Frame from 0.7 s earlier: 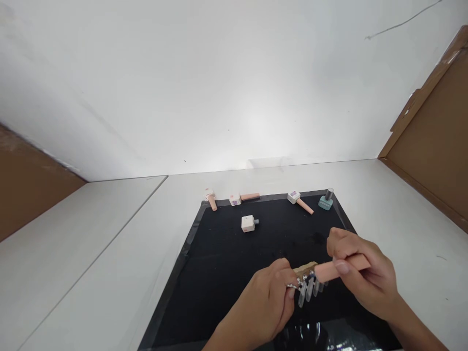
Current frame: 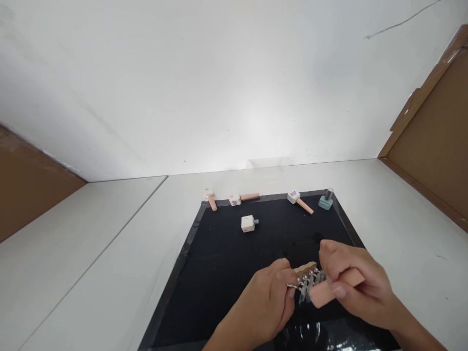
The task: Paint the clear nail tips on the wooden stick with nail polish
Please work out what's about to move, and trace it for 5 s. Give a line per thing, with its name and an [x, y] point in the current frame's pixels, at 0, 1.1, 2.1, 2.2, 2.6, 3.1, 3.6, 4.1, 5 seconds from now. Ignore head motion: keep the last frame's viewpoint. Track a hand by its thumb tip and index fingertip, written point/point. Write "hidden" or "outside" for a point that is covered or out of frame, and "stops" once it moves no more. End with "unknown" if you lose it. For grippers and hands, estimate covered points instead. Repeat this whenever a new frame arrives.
wooden stick with clear nail tips: [307, 277] [304, 282] [314, 292] [313, 293] [315, 295] [311, 294] [311, 295] [309, 292] [287, 246]
pink nail polish brush cap: [334, 287] [335, 285] [325, 271] [328, 268] [325, 274] [329, 286] [331, 280] [317, 277] [315, 223]
left hand: [285, 282]/[296, 295] [285, 283]/[290, 299] [281, 290]/[288, 297] [278, 288]/[286, 295] [279, 286]/[288, 293] [279, 284]/[288, 291] [280, 284]/[288, 290] [283, 281]/[289, 291] [267, 244]/[263, 249]
right hand: [331, 281]/[338, 295] [334, 274]/[334, 286] [328, 264]/[324, 274] [332, 264]/[327, 272] [327, 272]/[321, 277] [335, 284]/[327, 285] [336, 285]/[327, 286] [322, 270]/[320, 278] [310, 256]/[302, 224]

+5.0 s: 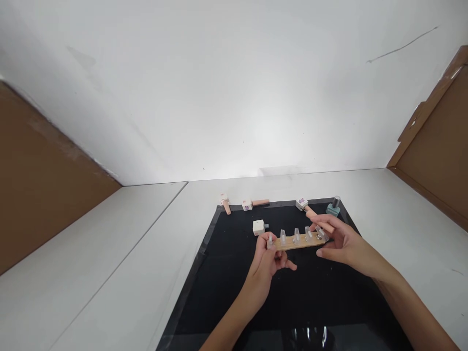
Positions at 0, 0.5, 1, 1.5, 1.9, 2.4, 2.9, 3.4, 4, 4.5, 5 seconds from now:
wooden stick with clear nail tips: [296, 241] [306, 248] [310, 259] [303, 275] stops
pink nail polish brush cap: [320, 221] [330, 224] [333, 234] [319, 252] [314, 255] [333, 235] [320, 243] [315, 248] [305, 252] [305, 253] [299, 250]
white square nail polish bottle: [260, 227] [260, 227] [260, 227] [260, 227] [259, 227] [267, 230] [277, 248] [280, 254] [279, 254] [280, 256] [273, 250]
left hand: [280, 236]/[276, 243] [280, 263]/[278, 243] [258, 234]/[259, 242] [258, 227]/[260, 237] [259, 231]/[250, 219] [273, 239]/[262, 230] [282, 264]/[274, 240] [284, 269]/[281, 243] [286, 266]/[279, 244] [285, 262]/[280, 246] [277, 256]/[273, 243]
right hand: [316, 249]/[309, 223] [323, 251]/[326, 235] [327, 266]/[331, 249] [318, 279]/[317, 268] [319, 279]/[312, 269] [331, 240]/[318, 233] [327, 240]/[306, 241] [319, 244]/[302, 246] [307, 253]/[301, 255] [307, 248]/[298, 255] [306, 250]/[293, 252]

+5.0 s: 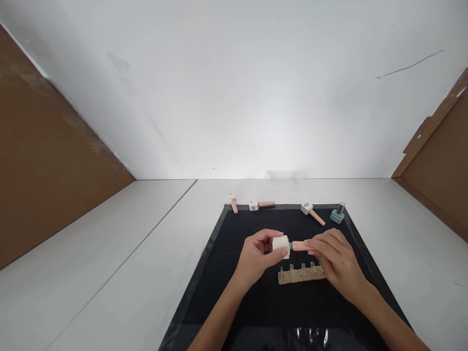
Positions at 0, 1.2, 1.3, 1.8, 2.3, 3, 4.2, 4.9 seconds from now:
wooden stick with clear nail tips: [303, 275] [303, 275] [303, 275] [303, 275] [303, 275] [305, 272] [301, 250] [302, 268]
pink nail polish brush cap: [308, 246] [330, 235] [333, 236] [336, 242] [335, 241] [326, 236] [318, 230] [337, 225]
white square nail polish bottle: [282, 247] [280, 235] [281, 234] [279, 242] stops
left hand: [288, 250]/[283, 239] [288, 238]/[281, 227] [289, 240]/[281, 228] [279, 250]/[280, 240] [267, 259]/[274, 245] [289, 287]/[288, 275] [295, 240]/[291, 241] [293, 245]/[284, 258]
right hand: [314, 246]/[302, 247] [336, 234]/[327, 232] [339, 236]/[331, 233] [345, 242]/[339, 245] [342, 241]/[338, 245] [327, 239]/[325, 237] [321, 228]/[317, 235] [335, 226]/[333, 224]

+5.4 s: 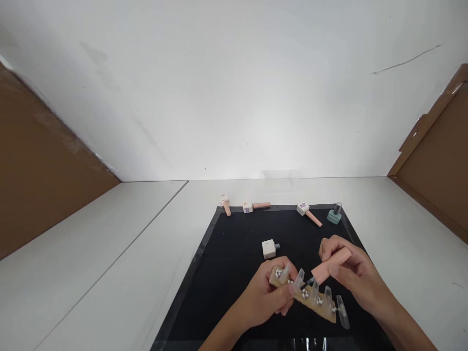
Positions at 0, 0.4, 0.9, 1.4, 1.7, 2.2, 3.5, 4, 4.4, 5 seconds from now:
wooden stick with clear nail tips: [306, 294] [307, 287] [309, 281] [311, 277] [311, 275] [309, 273] [309, 274] [316, 272] [318, 274] [315, 268]
pink nail polish brush cap: [331, 265] [327, 264] [328, 264] [330, 268] [329, 272] [327, 277] [342, 255] [332, 263] [332, 261] [334, 269]
left hand: [302, 286]/[292, 289] [304, 285]/[292, 289] [306, 282]/[294, 288] [308, 276]/[294, 285] [310, 277]/[294, 283] [311, 276]/[293, 280] [302, 274]/[293, 280] [308, 275]/[297, 283] [309, 277]/[296, 285] [312, 277]/[298, 283]
right hand: [330, 263]/[326, 269] [314, 261]/[326, 269] [317, 264]/[329, 270] [316, 267]/[334, 277] [319, 268]/[337, 282] [321, 274]/[330, 291] [337, 256]/[338, 262] [320, 261]/[324, 271] [317, 259]/[324, 269] [317, 267]/[335, 284]

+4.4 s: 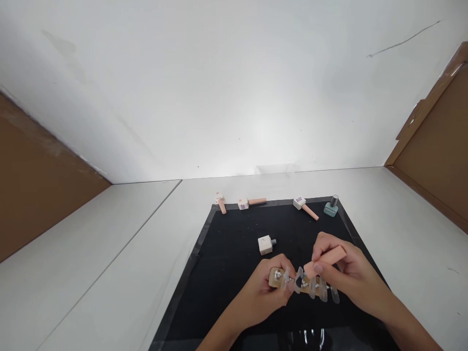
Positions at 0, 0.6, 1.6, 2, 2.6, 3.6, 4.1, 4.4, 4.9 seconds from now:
wooden stick with clear nail tips: [301, 285] [299, 281] [297, 275] [296, 278] [296, 279] [296, 275] [294, 279] [297, 283] [299, 286]
pink nail polish brush cap: [324, 261] [325, 271] [326, 272] [331, 264] [326, 261] [326, 269] [331, 273] [326, 272] [324, 273]
left hand: [299, 279]/[288, 286] [302, 279]/[289, 285] [293, 285]/[292, 289] [286, 286]/[293, 290] [286, 288]/[293, 290] [291, 280]/[290, 287] [292, 278]/[282, 285] [293, 280]/[283, 287] [293, 282]/[284, 287]
right hand: [307, 260]/[315, 270] [306, 270]/[325, 287] [313, 268]/[322, 286] [315, 260]/[325, 275] [314, 256]/[322, 271] [310, 271]/[319, 276] [325, 284]/[321, 277] [314, 281]/[313, 277] [317, 289]/[312, 279]

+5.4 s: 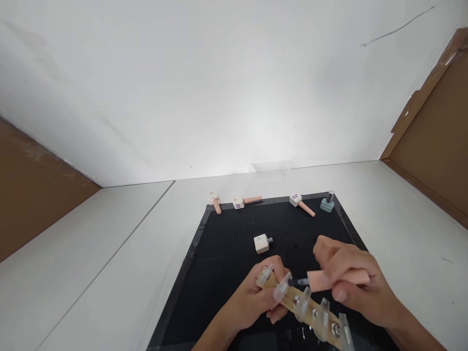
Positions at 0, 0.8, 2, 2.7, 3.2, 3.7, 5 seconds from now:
wooden stick with clear nail tips: [302, 307] [308, 304] [301, 315] [303, 313] [304, 311] [305, 311] [301, 319]
pink nail polish brush cap: [336, 279] [330, 286] [327, 284] [326, 285] [326, 283] [326, 284] [331, 285]
left hand: [280, 292]/[274, 291] [289, 287]/[283, 288] [283, 290]/[278, 290] [285, 286]/[281, 287] [288, 285]/[282, 288] [289, 283]/[281, 287] [290, 301]/[284, 299]
right hand: [339, 295]/[326, 299] [313, 290]/[314, 300] [330, 311]/[308, 292] [328, 306]/[309, 294] [318, 290]/[308, 294] [321, 293]/[308, 295] [315, 277]/[319, 296]

